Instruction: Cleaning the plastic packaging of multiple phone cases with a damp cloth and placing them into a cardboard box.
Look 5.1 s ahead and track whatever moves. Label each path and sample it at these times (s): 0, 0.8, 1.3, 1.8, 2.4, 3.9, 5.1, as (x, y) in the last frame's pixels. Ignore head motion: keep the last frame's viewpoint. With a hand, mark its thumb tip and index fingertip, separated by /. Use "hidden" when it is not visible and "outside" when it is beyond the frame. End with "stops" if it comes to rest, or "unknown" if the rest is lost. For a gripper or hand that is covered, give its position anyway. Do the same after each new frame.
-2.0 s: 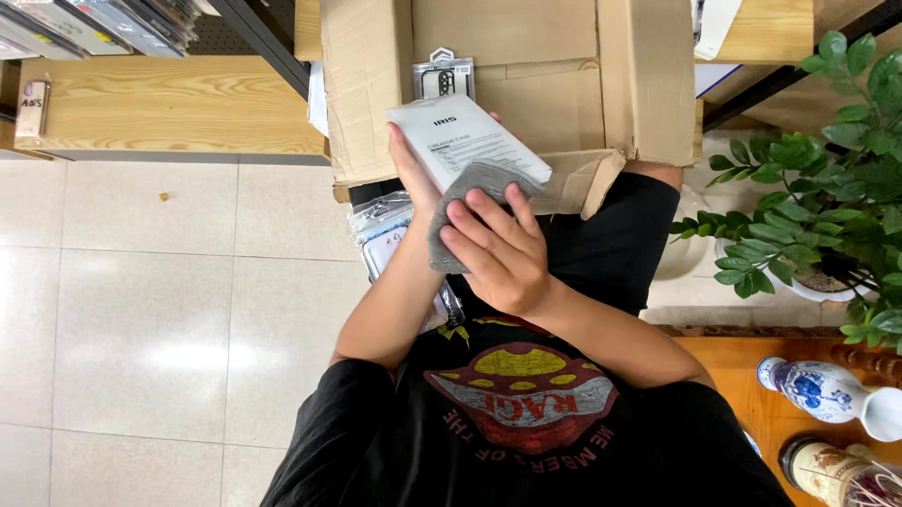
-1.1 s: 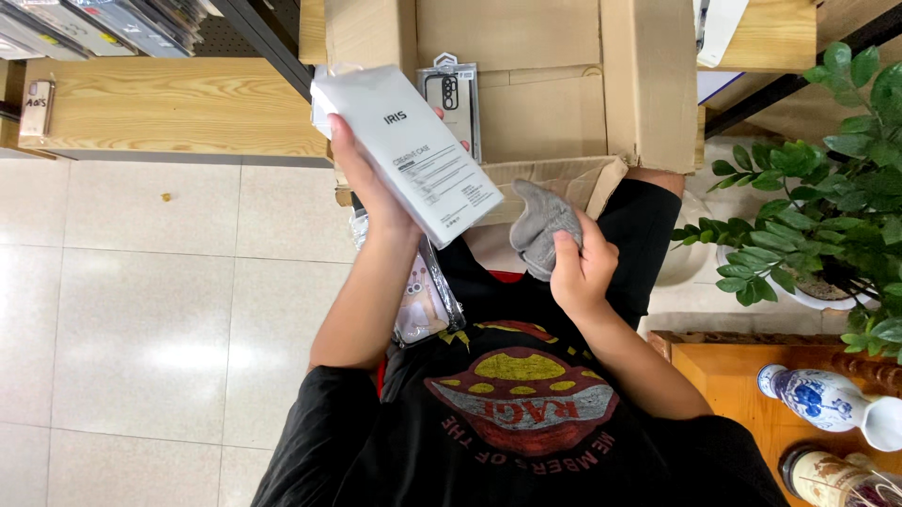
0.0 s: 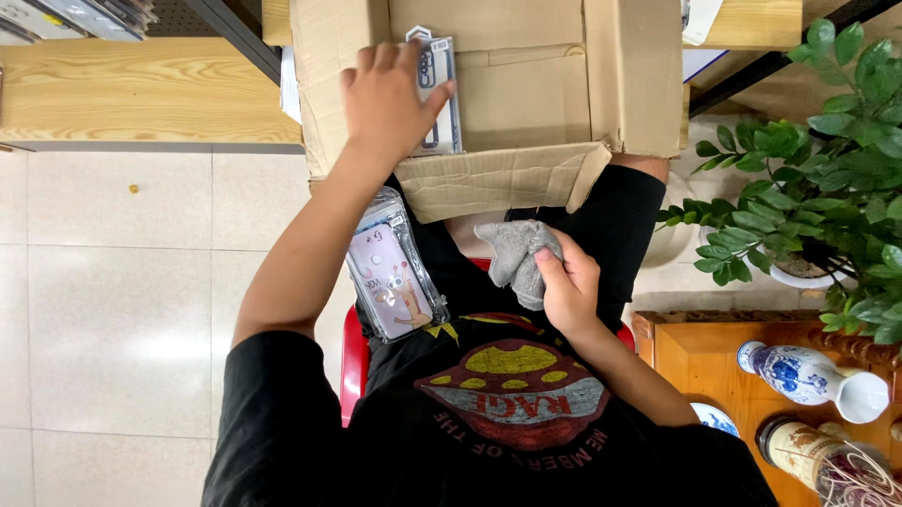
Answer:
grey cloth: (519, 255) (503, 249) (510, 245) (562, 205) (565, 193) (502, 142) (574, 203)
bagged lilac giraffe phone case: (390, 275) (390, 275) (378, 282) (421, 233) (453, 246) (481, 255) (441, 196)
left hand: (449, 83)/(408, 48) (364, 271)/(357, 276) (386, 273)/(380, 277) (414, 245)/(442, 178) (415, 222)/(470, 200) (434, 176)/(481, 148) (437, 193)/(432, 137)
right hand: (541, 250)/(537, 228) (523, 231)/(516, 218) (530, 220)/(523, 212) (628, 188)/(576, 167) (593, 161)/(582, 178) (490, 219)/(474, 169) (616, 195)/(608, 185)

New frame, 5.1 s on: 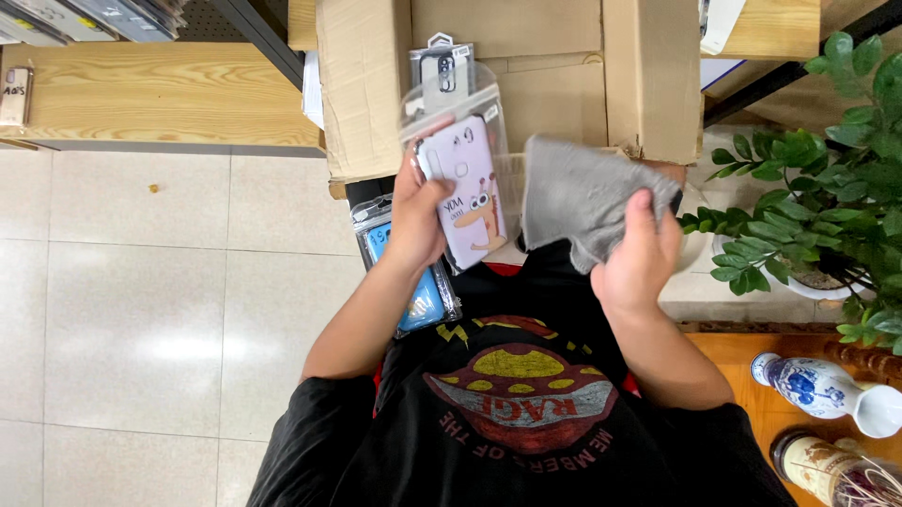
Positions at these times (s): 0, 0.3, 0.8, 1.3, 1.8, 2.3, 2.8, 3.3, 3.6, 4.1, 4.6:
grey cloth: (589, 200) (517, 160) (525, 152) (538, 178) (475, 208) (474, 256) (537, 222) (535, 238) (522, 249) (507, 258) (530, 241)
bagged lilac giraffe phone case: (462, 186) (503, 283) (505, 245) (496, 206) (461, 151) (423, 138) (448, 162) (441, 62) (456, 89) stops
left hand: (454, 189)/(450, 134) (500, 237)/(512, 171) (494, 240)/(484, 158) (464, 176)/(468, 139) (384, 179)/(458, 127) (350, 147)/(432, 83) (450, 157)/(414, 88) (475, 51)/outside (482, 92)/(430, 30) (478, 90)/(448, 66) (381, 234)/(348, 244)
right hand: (632, 192)/(623, 182) (493, 235)/(467, 190) (545, 188)/(526, 151) (562, 186)/(545, 145) (443, 269)/(423, 234) (493, 266)/(480, 245) (578, 224)/(562, 213) (571, 226)/(561, 211) (554, 242)/(536, 224) (536, 248)/(517, 238) (555, 219)/(544, 232)

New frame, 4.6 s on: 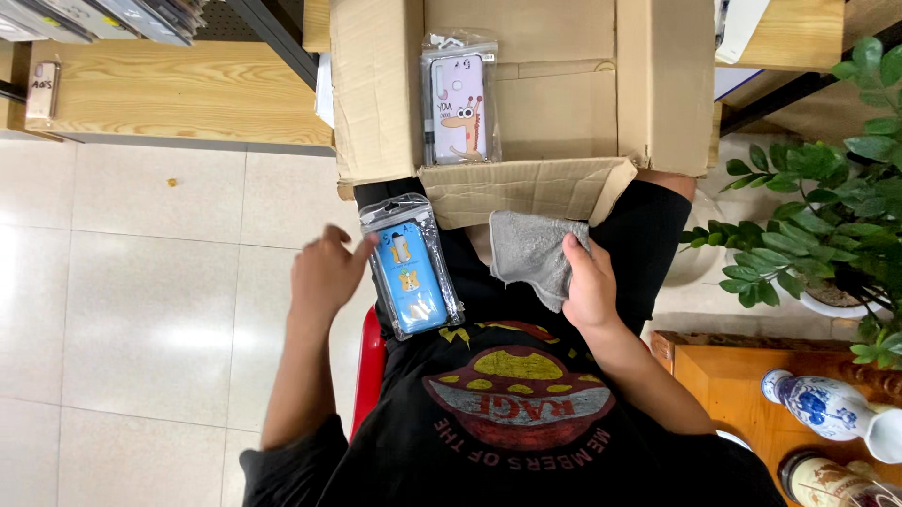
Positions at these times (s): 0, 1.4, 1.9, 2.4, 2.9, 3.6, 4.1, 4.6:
grey cloth: (536, 253) (497, 228) (503, 253) (514, 194) (566, 180) (506, 232) (545, 266) (519, 231)
bagged blue corgi phone case: (410, 275) (463, 191) (451, 182) (467, 203) (483, 225) (432, 164) (473, 189) (522, 172)
left hand: (388, 240)/(357, 248) (410, 196)/(458, 119) (415, 158)/(414, 85) (497, 241)/(504, 197) (486, 208)/(489, 162) (391, 131)/(390, 100) (439, 153)/(420, 129) (431, 188)/(490, 144)
right hand: (562, 233)/(550, 245) (447, 298)/(432, 253) (519, 272)/(504, 247) (469, 269)/(447, 216) (588, 179)/(580, 153) (513, 245)/(501, 219) (545, 247)/(529, 228) (472, 309)/(455, 262)

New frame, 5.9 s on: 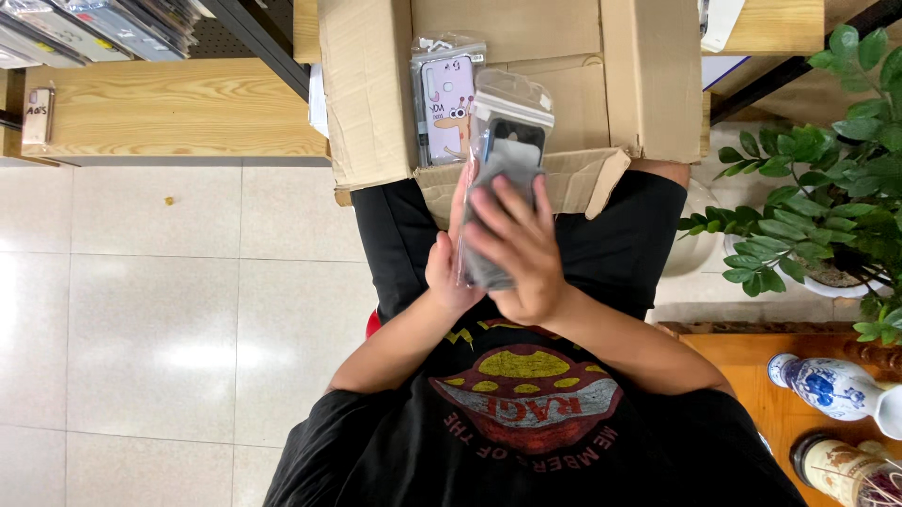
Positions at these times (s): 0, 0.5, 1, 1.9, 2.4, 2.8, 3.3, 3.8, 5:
grey cloth: (499, 218) (523, 177) (512, 208) (512, 187) (558, 203) (597, 245) (804, 133) outside (753, 16)
bagged blue corgi phone case: (505, 172) (503, 275) (500, 278) (496, 285) (462, 234) (447, 227) (443, 222) (450, 201) (483, 102)
left hand: (460, 247)/(466, 164) (478, 285)/(486, 209) (496, 258)/(512, 210) (479, 228)/(514, 195) (416, 205)/(451, 148) (388, 191)/(417, 156) (392, 193)/(419, 158) (401, 173)/(433, 135) (457, 145)/(449, 86)
right hand: (483, 272)/(472, 220) (500, 235)/(477, 189) (474, 278)/(448, 222) (480, 229)/(464, 193) (589, 184)/(566, 191) (635, 230)/(616, 229) (838, 130)/(830, 125) outside (510, 134)/(509, 94)

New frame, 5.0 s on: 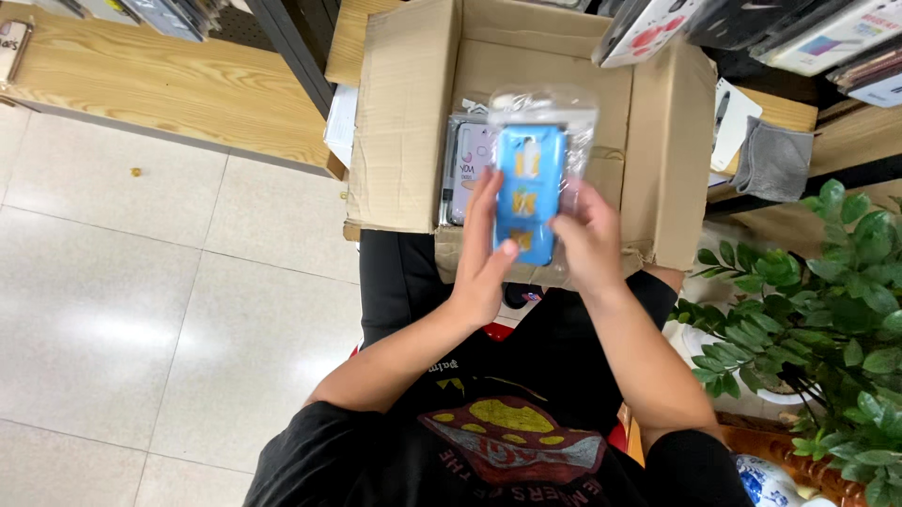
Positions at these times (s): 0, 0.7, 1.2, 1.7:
bagged lilac giraffe phone case: (471, 169) hidden hidden (424, 323)
bagged blue corgi phone case: (528, 190) (474, 167) (485, 149) (430, 333)
left hand: (509, 241)/(503, 173) (511, 307)/(516, 298) (504, 307)/(512, 295) (425, 344)/(352, 271)
right hand: (541, 218)/(546, 180) (473, 162)/(502, 155) (474, 152)/(502, 134) (417, 342)/(442, 266)

